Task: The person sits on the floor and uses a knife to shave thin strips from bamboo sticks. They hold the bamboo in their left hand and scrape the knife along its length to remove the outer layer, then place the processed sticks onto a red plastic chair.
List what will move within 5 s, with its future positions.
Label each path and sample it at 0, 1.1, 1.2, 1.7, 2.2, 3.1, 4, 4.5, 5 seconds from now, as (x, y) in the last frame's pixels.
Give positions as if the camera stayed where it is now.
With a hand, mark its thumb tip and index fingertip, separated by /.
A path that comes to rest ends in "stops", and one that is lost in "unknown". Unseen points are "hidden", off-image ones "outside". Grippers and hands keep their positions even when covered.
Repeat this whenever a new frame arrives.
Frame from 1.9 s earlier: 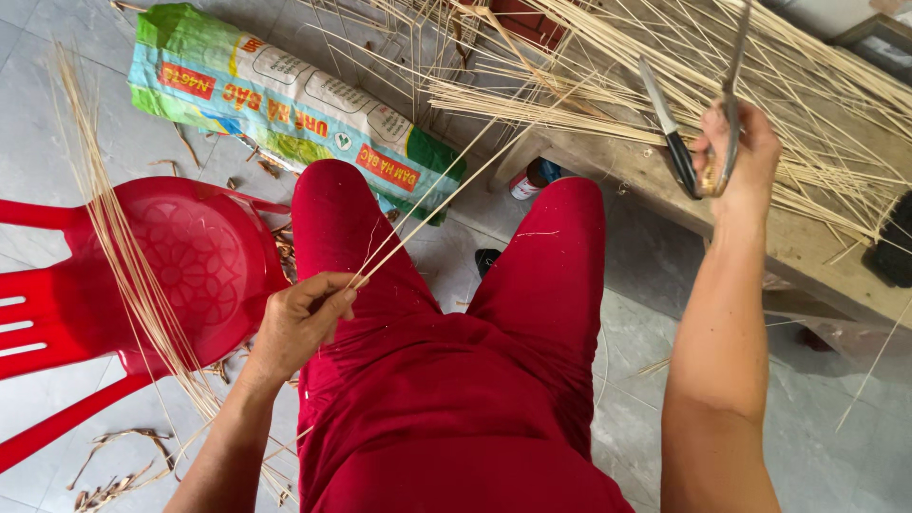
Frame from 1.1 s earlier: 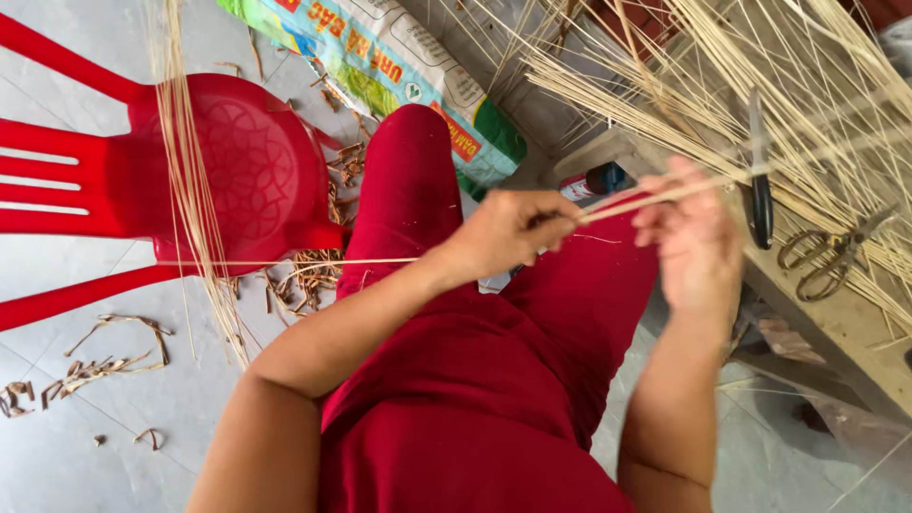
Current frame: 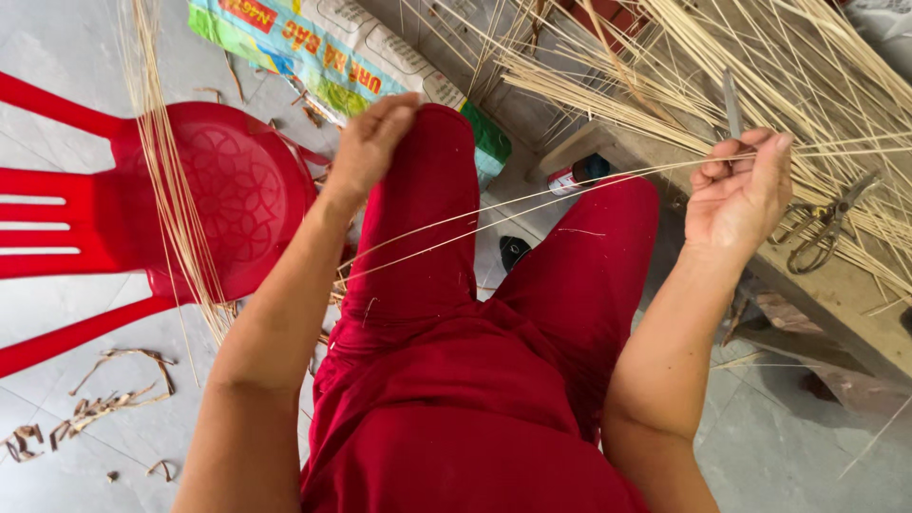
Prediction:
black-handled knife: (735, 121) (735, 121) (735, 121) (728, 147) (766, 262) (507, 218) (504, 266) (483, 276) (483, 275)
long bamboo strip: (656, 170) (464, 178) (462, 180) (456, 176) (429, 151) (501, 216) (518, 194) (531, 198) (531, 197)
thin bamboo strip: (627, 177) (617, 208) stops
left hand: (405, 112)/(417, 99) (485, 132)/(503, 126) (485, 134)/(501, 125) (475, 120)/(492, 121) (426, 55)/(437, 62) (439, 147)/(428, 107) (516, 220)/(524, 183) (512, 223)/(528, 188) (507, 225)/(527, 185)
right hand: (793, 140)/(757, 145) (810, 122)/(801, 121) (777, 144)/(777, 137) (727, 182)/(744, 172) (788, 283)/(789, 291) (517, 241)/(514, 247) (575, 263)/(548, 207) (558, 268)/(550, 187) (560, 263)/(553, 186)

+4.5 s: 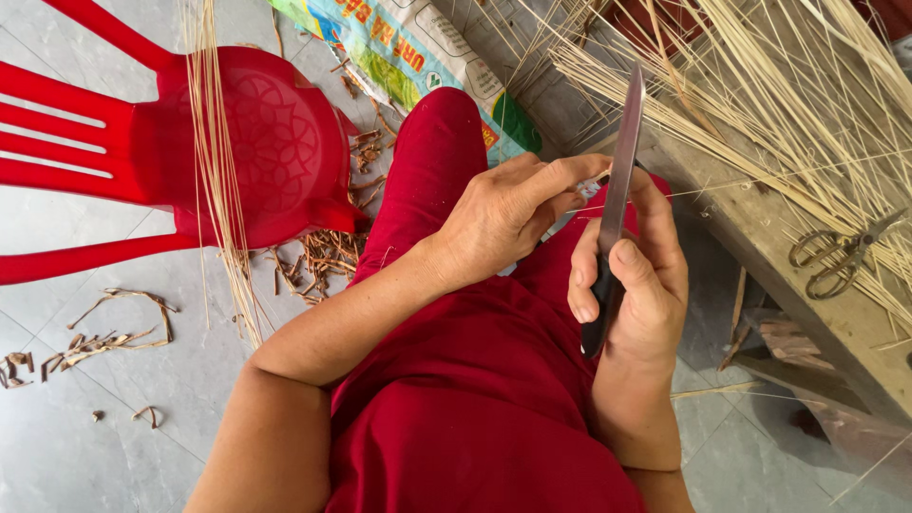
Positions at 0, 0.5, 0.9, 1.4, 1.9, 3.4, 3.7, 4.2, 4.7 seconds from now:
black-handled knife: (614, 211) (613, 210) (612, 207) (614, 205) (622, 209) (617, 200) (619, 197) (593, 198) (484, 214)
long bamboo strip: (600, 174) (600, 173) (601, 174) (602, 175) (607, 169) (612, 168) (616, 165) (607, 169) (538, 149)
left hand: (573, 199)/(602, 162) (567, 201)/(602, 159) (562, 193)/(603, 150) (568, 187)/(607, 148) (571, 181)/(603, 150) (573, 190)/(611, 145) (582, 190)/(603, 157) (569, 174)/(582, 155) (499, 234)/(478, 265)
right hand: (627, 242)/(623, 164) (628, 239)/(624, 165) (628, 234)/(622, 163) (628, 234)/(622, 163) (634, 244)/(629, 161) (622, 235)/(628, 162) (627, 228)/(629, 161) (606, 223)/(606, 159) (507, 259)/(520, 194)

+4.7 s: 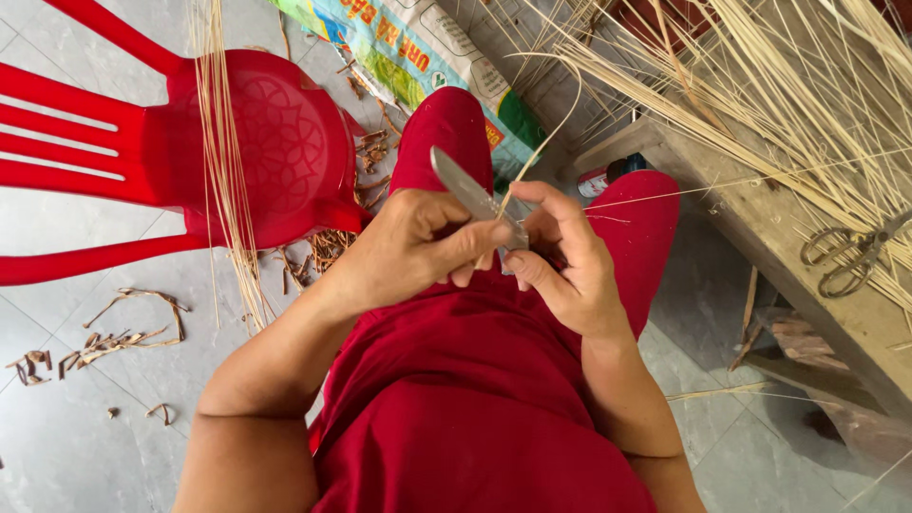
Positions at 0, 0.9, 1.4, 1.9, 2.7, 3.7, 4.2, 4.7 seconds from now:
black-handled knife: (487, 211) (528, 172) (676, 129) (723, 141) (666, 212) (610, 221) (648, 209) (580, 226)
long bamboo strip: (542, 145) (529, 168) (578, 208) (624, 161) (620, 139) (668, 162) (658, 178) (673, 153)
left hand: (501, 230)/(480, 262) (419, 321)/(386, 330) (403, 312)/(406, 313) (411, 239)/(423, 239) (516, 199)/(532, 198) (513, 237)/(510, 239) (483, 248)/(480, 247) (530, 230)/(539, 220)
right hand: (510, 256)/(524, 191) (526, 204)/(547, 136) (661, 145)/(683, 90) (697, 129)/(679, 136) (699, 167)/(668, 154) (606, 210)/(597, 186) (650, 199)/(641, 177) (573, 222)/(566, 196)

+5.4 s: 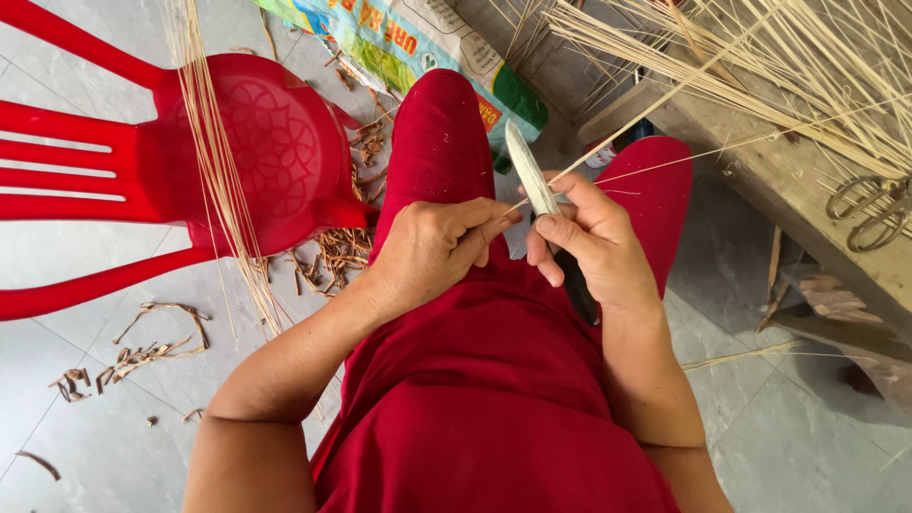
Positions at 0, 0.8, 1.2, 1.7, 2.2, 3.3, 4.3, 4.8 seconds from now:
black-handled knife: (550, 219) (582, 196) (568, 203) (541, 212) (539, 217) (549, 208) (600, 183) (614, 176)
long bamboo strip: (634, 123) (629, 122) (625, 125) (609, 115) (619, 128) (622, 126) (607, 136) (608, 136)
left hand: (503, 226)/(514, 212) (497, 229)/(508, 220) (495, 227)/(509, 221) (485, 217)/(499, 209) (482, 224)/(494, 217) (477, 219)/(492, 216) (436, 227)/(450, 214) (475, 215)/(492, 216)
right hand: (544, 220)/(529, 190) (573, 188)/(558, 164) (561, 205)/(547, 169) (532, 212)/(521, 180) (531, 216)/(516, 186) (544, 214)/(530, 180) (594, 171)/(586, 135) (610, 158)/(600, 125)

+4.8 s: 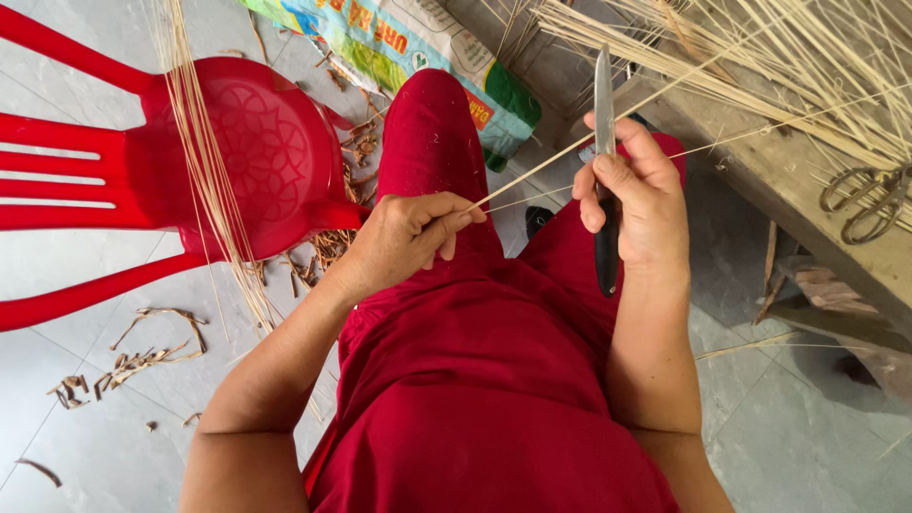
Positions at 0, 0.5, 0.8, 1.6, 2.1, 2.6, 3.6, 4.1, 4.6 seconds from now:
black-handled knife: (606, 171) (622, 167) (560, 194) (648, 166) (664, 161) (669, 160) (569, 206) (728, 158) (587, 198)
long bamboo strip: (598, 131) (578, 151) (581, 144) (574, 159) (556, 165) (557, 165) (575, 157) (508, 197) (574, 167)
left hand: (466, 213)/(484, 214) (455, 225)/(471, 227) (455, 224)/(470, 225) (454, 217)/(470, 222) (436, 222)/(449, 222) (438, 218)/(455, 216) (480, 212)/(494, 222) (454, 222)/(467, 232) (520, 191)/(535, 196)
right hand: (602, 153)/(591, 119) (619, 150)/(609, 119) (553, 194)/(539, 164) (649, 146)/(641, 117) (665, 142)/(660, 110) (673, 142)/(668, 110) (561, 203)/(540, 169) (735, 133)/(736, 103) (587, 193)/(571, 152)

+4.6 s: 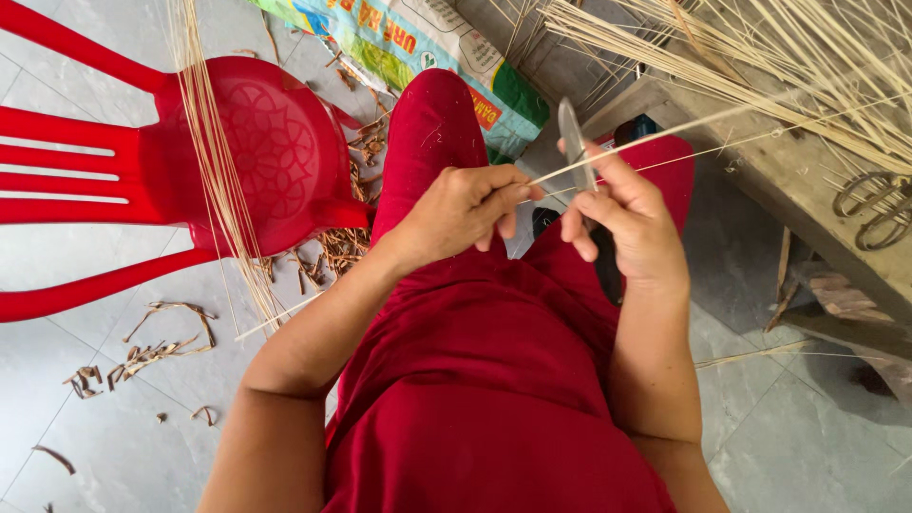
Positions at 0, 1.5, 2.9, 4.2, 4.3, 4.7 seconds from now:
black-handled knife: (590, 197) (577, 196) (554, 195) (656, 160) (621, 173) (608, 178)
long bamboo strip: (577, 165) (503, 179) (563, 138) (561, 161) (566, 157) (574, 158)
left hand: (522, 189)/(538, 194) (506, 184)/(514, 177) (505, 174)/(518, 192) (506, 190)/(516, 180) (512, 186)/(521, 173) (510, 193)/(517, 192)
right hand: (590, 192)/(575, 150) (576, 175)/(566, 144) (548, 194)/(532, 157) (652, 143)/(647, 105) (612, 168)/(605, 127) (595, 176)/(586, 140)

